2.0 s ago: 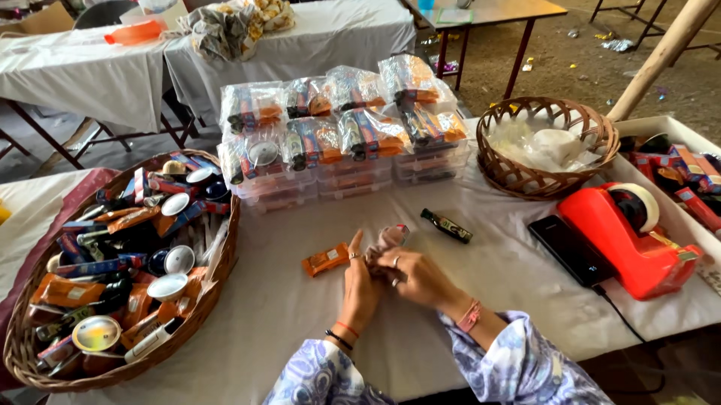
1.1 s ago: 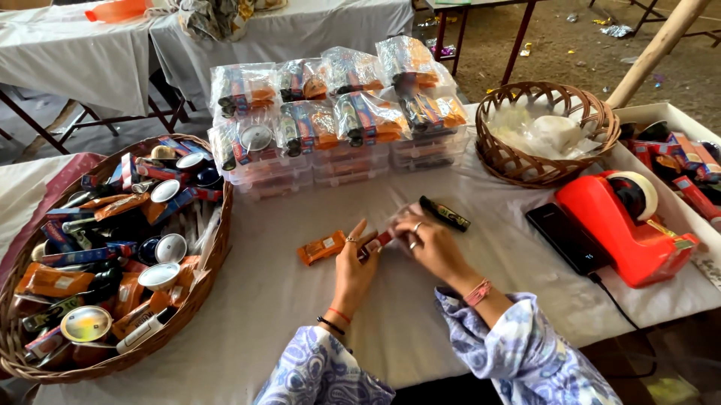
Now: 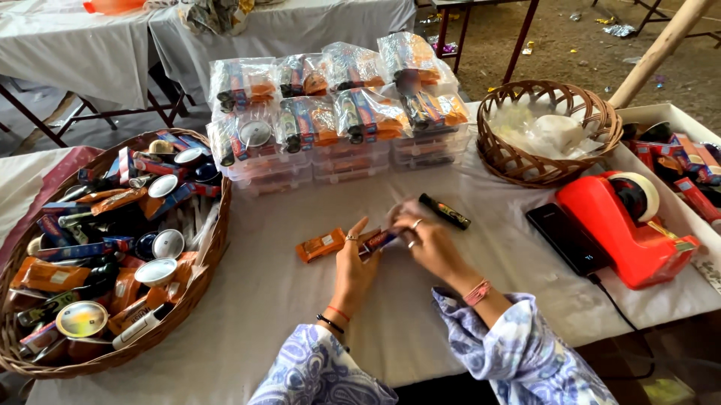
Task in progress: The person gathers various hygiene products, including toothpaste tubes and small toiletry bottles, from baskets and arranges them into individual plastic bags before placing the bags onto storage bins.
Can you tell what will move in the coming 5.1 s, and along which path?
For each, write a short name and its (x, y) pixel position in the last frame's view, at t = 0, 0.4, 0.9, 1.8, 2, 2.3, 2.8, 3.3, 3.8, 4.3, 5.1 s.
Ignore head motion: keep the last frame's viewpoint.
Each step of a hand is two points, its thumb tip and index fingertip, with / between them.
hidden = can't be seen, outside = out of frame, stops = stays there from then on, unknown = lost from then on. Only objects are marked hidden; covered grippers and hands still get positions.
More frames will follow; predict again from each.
blue and red toothpaste box: (379, 241) (383, 239) (383, 237) (374, 247) (371, 243) (353, 236) (370, 259) (373, 268) (388, 232) (392, 234) (403, 255)
pale pink wiping cloth: (404, 214) (415, 214) (408, 222) (375, 242) (395, 223) (367, 255) (372, 224) (369, 244) (413, 206) (404, 215) (393, 223)
left hand: (379, 251)/(363, 218) (377, 254)/(348, 211) (376, 245)/(365, 225) (365, 236)/(360, 221) (357, 232)/(358, 222) (344, 231)/(339, 221) (354, 232)/(383, 225) (354, 234)/(353, 217) (397, 253)/(388, 227) (389, 248)/(385, 235) (392, 249)/(386, 249)
right hand: (404, 242)/(395, 226) (411, 232)/(400, 218) (415, 236)/(402, 218) (392, 252)/(388, 247) (416, 238)/(399, 218) (375, 274)/(368, 250) (385, 259)/(371, 221) (390, 268)/(373, 246) (422, 210)/(419, 204) (410, 224)/(411, 221) (408, 221)/(402, 212)

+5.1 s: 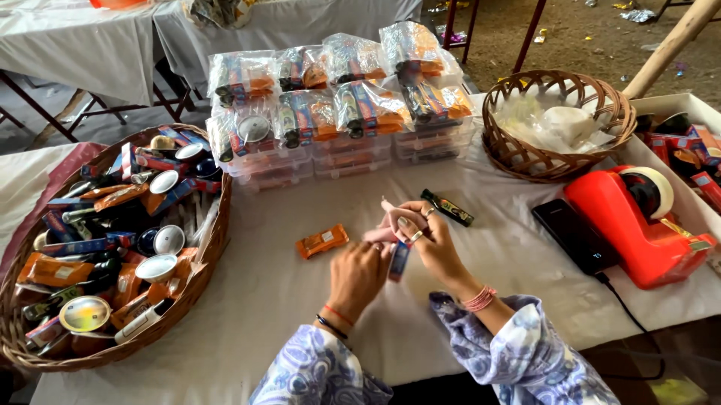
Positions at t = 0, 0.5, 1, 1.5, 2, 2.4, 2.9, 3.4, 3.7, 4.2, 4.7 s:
blue and red toothpaste box: (399, 258) (418, 245) (439, 231) stops
small orange packet: (322, 241) (325, 231) (341, 240) (357, 248) (373, 256) (376, 238) (364, 235) (353, 231) (346, 228) (391, 261) (358, 231)
pale pink wiping cloth: (389, 224) (443, 187) (371, 235) (358, 226) (387, 241) (397, 226) (368, 222) (378, 225) (374, 254) (394, 227) (352, 255)
left hand: (388, 250)/(382, 250) (337, 236)/(332, 222) (336, 225)/(381, 228) (309, 226)/(364, 218) (386, 255)/(369, 236) (365, 240)/(371, 221) (321, 227)/(381, 218) (338, 229)/(389, 236) (336, 220)/(355, 210) (391, 253)/(381, 233) (334, 227)/(367, 219)
right hand: (404, 221)/(398, 212) (434, 209)/(428, 189) (378, 275)/(362, 245) (358, 276)/(344, 251) (384, 240)/(386, 235) (406, 225)/(399, 230) (380, 268)/(363, 238) (391, 252)/(372, 221) (392, 267)/(379, 253) (401, 232)/(398, 229) (376, 272)/(353, 242)

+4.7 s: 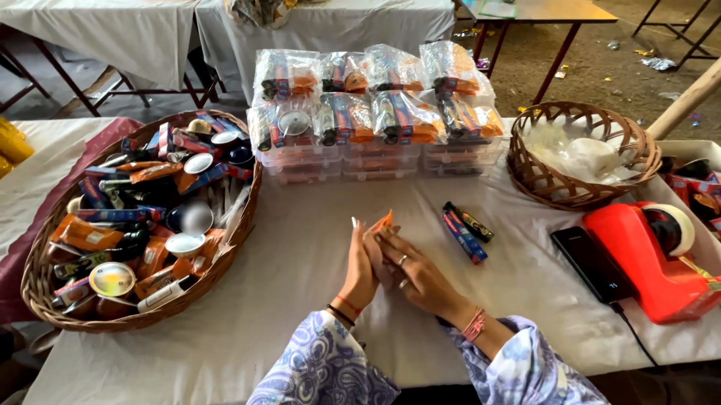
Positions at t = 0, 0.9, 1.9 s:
small orange packet: (382, 228) (398, 234) (392, 234)
pale pink wiping cloth: (376, 250) (410, 235) (408, 225)
left hand: (358, 223)/(390, 219) (415, 247)/(398, 218) (384, 234)/(396, 227)
right hand: (398, 270)/(379, 238) (408, 252)/(402, 222) (407, 261)/(397, 238)

